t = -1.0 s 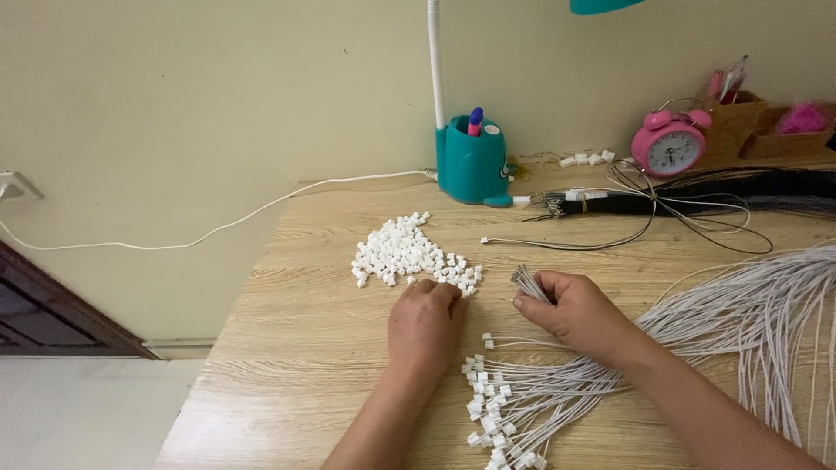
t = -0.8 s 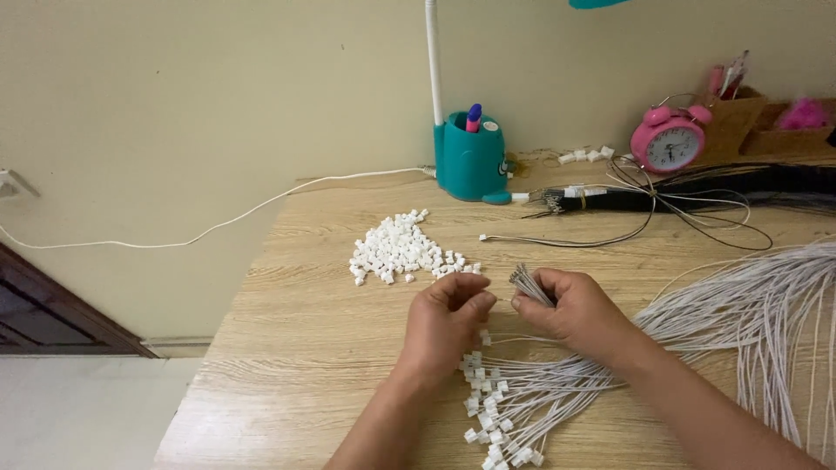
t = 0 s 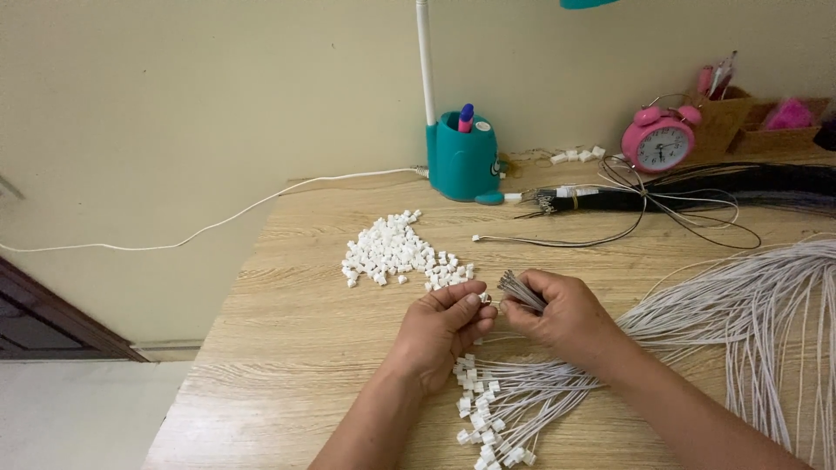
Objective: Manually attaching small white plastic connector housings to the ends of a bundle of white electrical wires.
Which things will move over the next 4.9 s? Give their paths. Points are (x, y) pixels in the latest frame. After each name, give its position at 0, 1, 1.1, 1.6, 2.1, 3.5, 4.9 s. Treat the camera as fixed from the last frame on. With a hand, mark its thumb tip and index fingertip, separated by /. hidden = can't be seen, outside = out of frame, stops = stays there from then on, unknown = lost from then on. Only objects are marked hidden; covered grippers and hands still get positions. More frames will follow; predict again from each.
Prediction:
left hand: (477, 300)/(483, 288) (487, 304)/(488, 295) (487, 303)/(489, 297) (497, 300)/(497, 300) (489, 297)/(493, 300) (484, 297)/(487, 301) (469, 300)/(474, 282)
right hand: (507, 308)/(515, 314) (502, 311)/(524, 320) (500, 307)/(498, 311) (496, 309)/(532, 322) (502, 308)/(507, 319) (498, 307)/(495, 300) (501, 301)/(501, 294)

